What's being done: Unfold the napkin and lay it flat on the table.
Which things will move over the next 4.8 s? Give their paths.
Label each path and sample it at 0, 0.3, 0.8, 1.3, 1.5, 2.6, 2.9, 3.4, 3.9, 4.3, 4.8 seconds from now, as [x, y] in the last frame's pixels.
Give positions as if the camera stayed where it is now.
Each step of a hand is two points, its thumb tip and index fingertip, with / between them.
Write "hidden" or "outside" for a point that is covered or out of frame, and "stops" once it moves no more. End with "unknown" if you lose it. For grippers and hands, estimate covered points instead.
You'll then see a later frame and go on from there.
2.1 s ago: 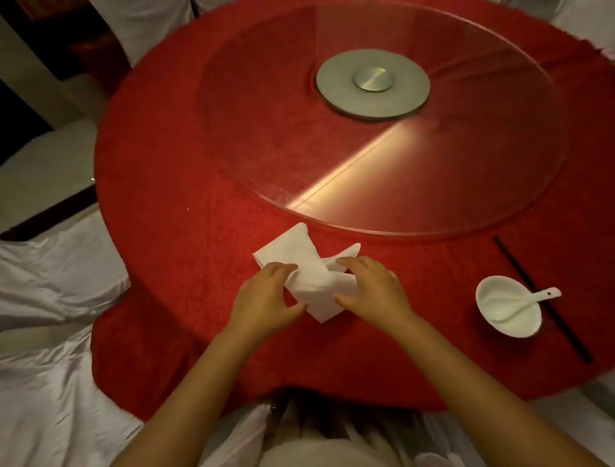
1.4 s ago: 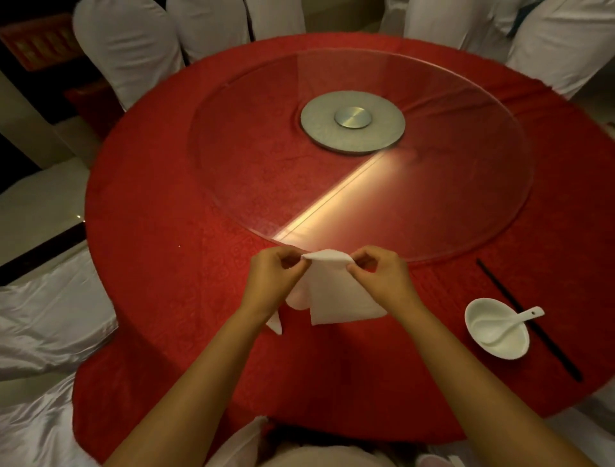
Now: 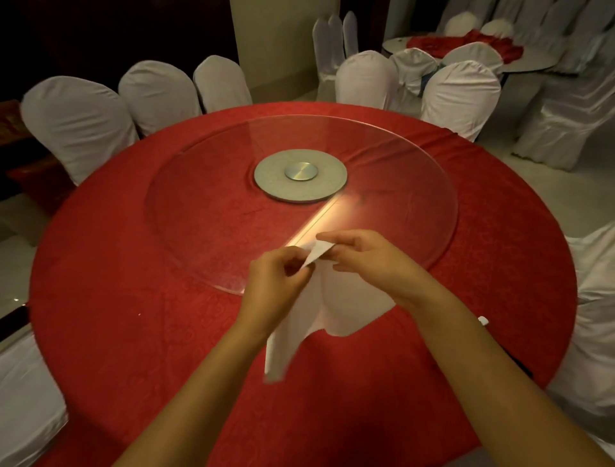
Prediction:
white cloth napkin: [322, 299] [309, 301] [327, 304] [350, 252] [354, 260] [317, 265] [320, 256] [319, 110] [319, 271] [326, 326] [327, 337]
left hand: [314, 263]/[324, 255] [305, 257]/[310, 270] [274, 279]/[283, 280] [184, 159]/[203, 152] [326, 195]/[322, 138] [260, 203]/[268, 200] [241, 186]/[248, 184] outside [247, 311]/[250, 313] [245, 438]/[258, 424] outside/[247, 452]
right hand: [324, 250]/[303, 241] [332, 260]/[331, 264] [335, 233]/[335, 239] [369, 170]/[352, 164] [345, 168]/[329, 170] [377, 207]/[375, 205] [375, 171]/[371, 172] outside [405, 317]/[403, 318] [407, 420]/[403, 420] [407, 450]/[400, 435]

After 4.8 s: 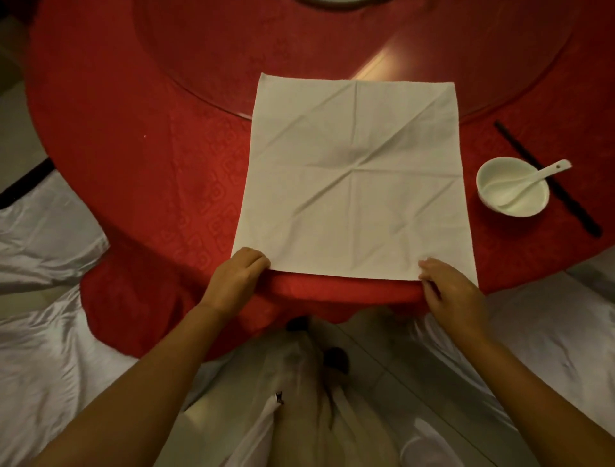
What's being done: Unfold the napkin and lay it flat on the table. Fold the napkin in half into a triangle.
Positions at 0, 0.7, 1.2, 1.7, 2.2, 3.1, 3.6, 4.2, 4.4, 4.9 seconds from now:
white cloth napkin: [355, 173] [328, 183] [328, 183] [328, 183] [328, 183] [328, 183] [328, 183] [333, 185] [330, 183] [304, 174]
left hand: [251, 277]/[262, 266] [309, 239]/[301, 201] [258, 234]/[246, 205] [325, 184]/[325, 158] [295, 125]/[283, 90] [369, 189]/[363, 160] [387, 237]/[382, 204] [426, 288]/[421, 259] [397, 247]/[401, 245] [306, 171]/[306, 168]
right hand: [426, 283]/[422, 270] [355, 254]/[362, 219] [400, 241]/[416, 211] [344, 184]/[346, 157] [353, 137]/[361, 106] [422, 193]/[433, 175] [442, 290]/[466, 277] [448, 261]/[454, 250] [454, 226]/[439, 215] [339, 127]/[338, 130]

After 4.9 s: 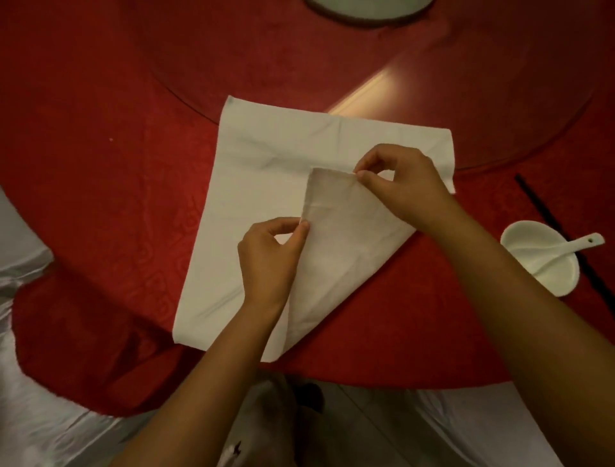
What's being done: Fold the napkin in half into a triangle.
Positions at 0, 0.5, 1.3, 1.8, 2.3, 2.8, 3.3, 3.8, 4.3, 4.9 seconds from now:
white cloth napkin: [303, 212] [290, 205] [288, 204] [276, 183] [285, 193] [299, 246] stops
left hand: [308, 218]/[308, 214] [227, 146]/[231, 147] [220, 128]/[215, 125] [326, 244]/[319, 209] [324, 254]/[322, 215] [259, 328]/[289, 295] [296, 314]/[305, 276] [434, 302]/[431, 263] [327, 277]/[324, 239] [275, 269]/[276, 233]
right hand: [356, 171]/[354, 176] [267, 110]/[263, 110] [267, 102]/[268, 91] [387, 183]/[387, 189] [386, 179]/[394, 183] [431, 317]/[435, 312] [491, 325]/[502, 327] [444, 312]/[468, 284] [438, 311]/[465, 282] [297, 260]/[307, 225]

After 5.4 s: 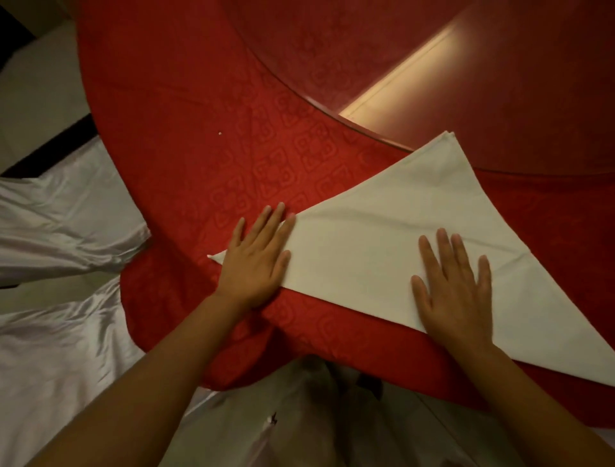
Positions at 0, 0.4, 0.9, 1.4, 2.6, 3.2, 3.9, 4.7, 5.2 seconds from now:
white cloth napkin: [423, 250] [423, 250] [423, 250] [422, 257] [400, 276] [404, 278] [410, 282] stops
left hand: [284, 249]/[285, 213] [355, 243]/[347, 198] [437, 276]/[430, 234] [438, 282]/[429, 238] [464, 342]/[431, 285] [437, 333]/[434, 290] [439, 334]/[429, 293] [475, 324]/[466, 272] [440, 340]/[435, 291]
right hand: [414, 276]/[428, 235] [417, 275]/[431, 235] [610, 366]/outside outside [492, 190]/[489, 198] [465, 186]/[464, 186] [447, 221]/[453, 182] [484, 284]/[497, 237] [440, 244]/[439, 205]

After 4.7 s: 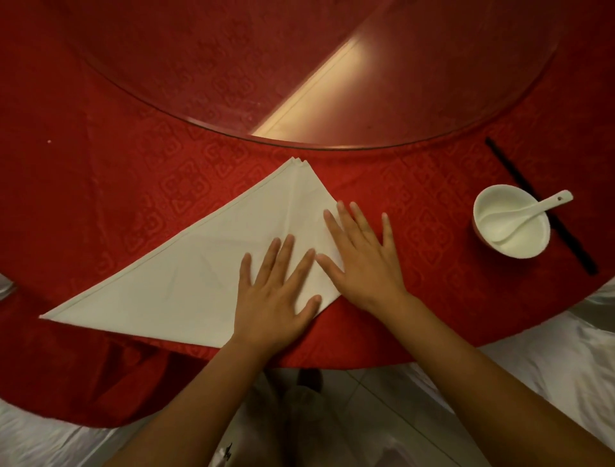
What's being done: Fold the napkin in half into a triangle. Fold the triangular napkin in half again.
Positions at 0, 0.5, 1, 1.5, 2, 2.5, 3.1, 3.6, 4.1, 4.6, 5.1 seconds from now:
white cloth napkin: [250, 262] [250, 262] [250, 262] [247, 263] [269, 261] [284, 253] [287, 250] [283, 249] stops
left hand: [320, 289]/[309, 244] [290, 312]/[282, 267] [125, 307]/[72, 293] [61, 312]/[55, 310] [191, 235]/[205, 218] [261, 179]/[260, 183] [281, 167]/[281, 171] [239, 202]/[223, 162] [264, 249]/[251, 212] [278, 337]/[281, 288] [249, 215]/[229, 181]
right hand: [319, 250]/[328, 207] [290, 222]/[283, 186] [291, 223]/[284, 185] [291, 223]/[285, 186] [291, 222]/[286, 185] [292, 220]/[300, 175] [300, 220]/[298, 173] [301, 218]/[284, 179] [278, 218]/[266, 181] [279, 217]/[267, 182] [282, 206]/[284, 164]

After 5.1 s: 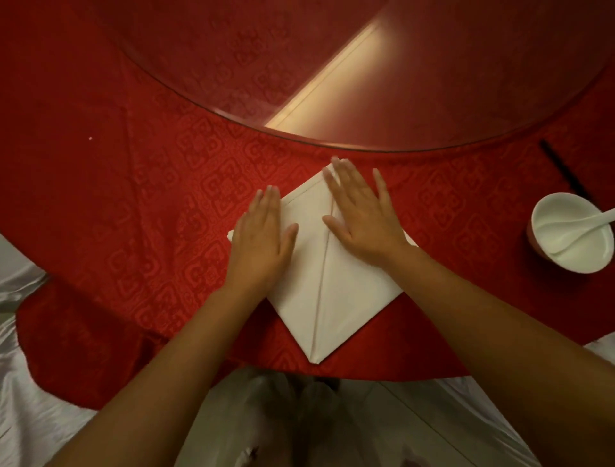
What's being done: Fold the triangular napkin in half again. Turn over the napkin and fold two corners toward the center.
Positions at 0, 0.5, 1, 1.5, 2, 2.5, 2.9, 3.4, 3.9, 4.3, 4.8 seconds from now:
white cloth napkin: [327, 256] [327, 253] [357, 142] [356, 272] [347, 278] [345, 275] [346, 273] [353, 247] [346, 233] stops
left hand: [294, 221]/[273, 184] [281, 211]/[278, 206] [287, 119]/[283, 121] [284, 277]/[289, 271] [303, 332]/[309, 315] [324, 372]/[327, 338] [326, 346]/[324, 332] [310, 250]/[307, 241] [312, 201]/[313, 195] [321, 206]/[313, 161] [339, 238]/[338, 198]
right hand: [327, 211]/[330, 167] [376, 224]/[387, 215] [425, 125]/[429, 132] [426, 307]/[419, 298] [376, 354]/[376, 330] [358, 373]/[361, 333] [368, 346]/[368, 336] [384, 241]/[383, 235] [378, 203]/[369, 199] [387, 209]/[393, 174] [357, 239]/[361, 202]

